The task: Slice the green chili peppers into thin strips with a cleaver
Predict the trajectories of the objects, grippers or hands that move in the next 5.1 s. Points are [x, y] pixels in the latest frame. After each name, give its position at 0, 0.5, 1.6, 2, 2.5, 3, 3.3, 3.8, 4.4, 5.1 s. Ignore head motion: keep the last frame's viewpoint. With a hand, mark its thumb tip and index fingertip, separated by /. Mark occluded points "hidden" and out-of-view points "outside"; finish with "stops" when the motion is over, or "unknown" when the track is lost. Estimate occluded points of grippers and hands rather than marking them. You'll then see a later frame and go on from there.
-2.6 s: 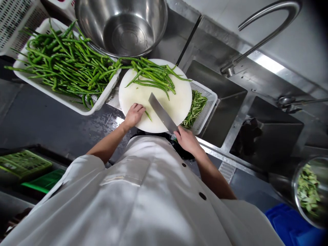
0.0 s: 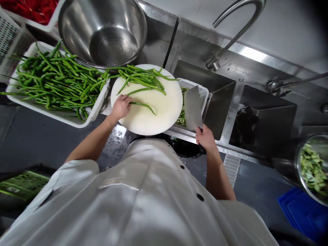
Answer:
steel cleaver: hidden [171, 119] [164, 124] [156, 117] [155, 116] [153, 116] [148, 113] [149, 113] [151, 112] [150, 118]
green chili pepper: [142, 105] [146, 106] [141, 111] [140, 110] [139, 111] [141, 111] [140, 110] [140, 111] [143, 111] [153, 113]
left hand: [130, 104]/[132, 103] [148, 111]/[152, 107] [147, 116]/[150, 116] [146, 116]/[149, 117] [145, 116]/[148, 118] [137, 109]/[139, 110] [137, 111]/[142, 111] [137, 109]/[140, 111] [137, 108]/[140, 108] [135, 90]/[137, 91]

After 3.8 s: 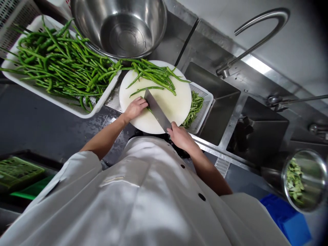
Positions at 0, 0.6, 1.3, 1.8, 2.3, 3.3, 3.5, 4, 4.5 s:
steel cleaver: [158, 111] [160, 110] [158, 116] [170, 117] [165, 118] [152, 105] [152, 106] [148, 103] [149, 113]
green chili pepper: [148, 107] [151, 108] [162, 112] hidden hidden hidden hidden hidden hidden
green chili pepper: [147, 87] [147, 87] [149, 84] [147, 108] [147, 108] [144, 105] [142, 105] [143, 104] [155, 111]
left hand: [145, 105]/[148, 108] [145, 104]/[148, 105] [146, 85]/[147, 86] [146, 107]/[149, 107] [148, 110]/[150, 111] [148, 110]/[149, 112] [142, 103]/[144, 105] [139, 102]/[142, 104] [138, 82]/[139, 81]
right hand: [167, 129]/[168, 127] [168, 129]/[170, 128] [168, 134]/[168, 134] [180, 136]/[180, 132] [180, 135]/[181, 133] [166, 124]/[167, 121] [163, 123]/[164, 120] [159, 119]/[161, 118] [162, 130]/[163, 129]

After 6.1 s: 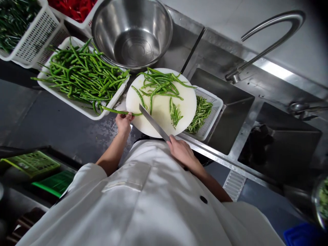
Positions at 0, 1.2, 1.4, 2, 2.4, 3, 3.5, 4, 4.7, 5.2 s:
steel cleaver: [154, 123] [171, 123] [172, 126] [160, 115] [156, 115] [156, 114] [155, 114] [159, 112] [154, 114] [170, 119]
green chili pepper: [120, 112] [152, 114] [151, 112] [148, 112] [146, 113] [148, 114] [147, 113] [147, 114] [147, 116] hidden
left hand: [132, 111]/[127, 113] [154, 117]/[157, 117] [154, 117]/[157, 117] [153, 117]/[156, 118] [147, 114]/[149, 115] [144, 112]/[147, 113] [144, 111]/[147, 113] [143, 111]/[147, 111] [142, 112]/[146, 113] [135, 89]/[136, 91]
right hand: [168, 142]/[168, 139] [186, 141]/[187, 138] [188, 144]/[189, 141] [178, 133]/[178, 130] [171, 130]/[172, 128] [169, 130]/[171, 127] [166, 130]/[169, 126] [169, 128]/[170, 128] [165, 131]/[165, 131] [177, 136]/[176, 137]

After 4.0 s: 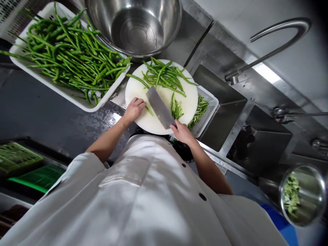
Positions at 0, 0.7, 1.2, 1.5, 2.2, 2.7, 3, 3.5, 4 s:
steel cleaver: [160, 108] [155, 110] [171, 116] [172, 119] [171, 121] [163, 110] [161, 108] [168, 117] [160, 108]
green chili pepper: [139, 80] [139, 80] [139, 81] [152, 109] [155, 108] [153, 106] [153, 105] [156, 111] [154, 109]
left hand: [143, 106]/[147, 106] [142, 107]/[146, 108] [136, 81]/[136, 83] [150, 110]/[153, 110] [153, 110]/[156, 111] stops
right hand: [170, 126]/[170, 125] [166, 128]/[165, 128] [178, 133]/[176, 134] [183, 139]/[183, 136] [184, 139]/[184, 136] [176, 132]/[177, 128] [170, 129]/[171, 126] [176, 135]/[177, 134] [171, 129]/[171, 127]

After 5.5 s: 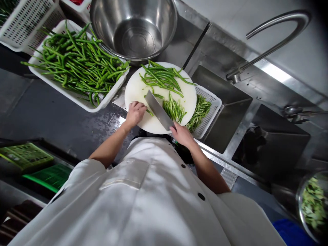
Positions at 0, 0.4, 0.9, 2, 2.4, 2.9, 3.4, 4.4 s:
steel cleaver: [159, 111] [164, 120] [160, 117] [156, 115] [159, 122] [163, 120] [160, 122] [155, 117]
short green chili piece: [157, 96] [157, 96] [157, 96] [157, 96] [155, 94] [150, 114] [149, 115] [146, 114]
left hand: [144, 110]/[147, 111] [148, 112]/[151, 113] [149, 113]/[151, 115] [142, 107]/[145, 108] [150, 93]/[154, 92] [147, 113]/[151, 112] [147, 113]/[150, 114] [141, 107]/[145, 109]
right hand: [170, 128]/[171, 126] [177, 140]/[178, 137] [168, 134]/[170, 131] [168, 133]/[169, 132] [172, 139]/[171, 139] [175, 139]/[175, 137] [170, 142]/[172, 139] [163, 137]/[166, 135]

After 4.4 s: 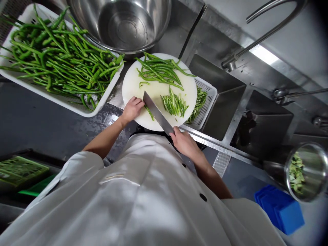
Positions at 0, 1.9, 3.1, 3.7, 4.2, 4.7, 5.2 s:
steel cleaver: [158, 113] [198, 105] [170, 121] [216, 103] [198, 122] [224, 166] [217, 159]
left hand: [141, 105]/[145, 106] [159, 107]/[161, 107] [147, 95]/[151, 92] [154, 109]/[156, 108] [172, 118]/[175, 119] [169, 123]/[171, 124] [190, 135]/[188, 135]
right hand: [170, 133]/[171, 131] [201, 126]/[200, 129] [186, 139]/[184, 138] [211, 114]/[212, 117] [195, 126]/[196, 129] [213, 176]/[212, 180] [212, 162]/[208, 165]

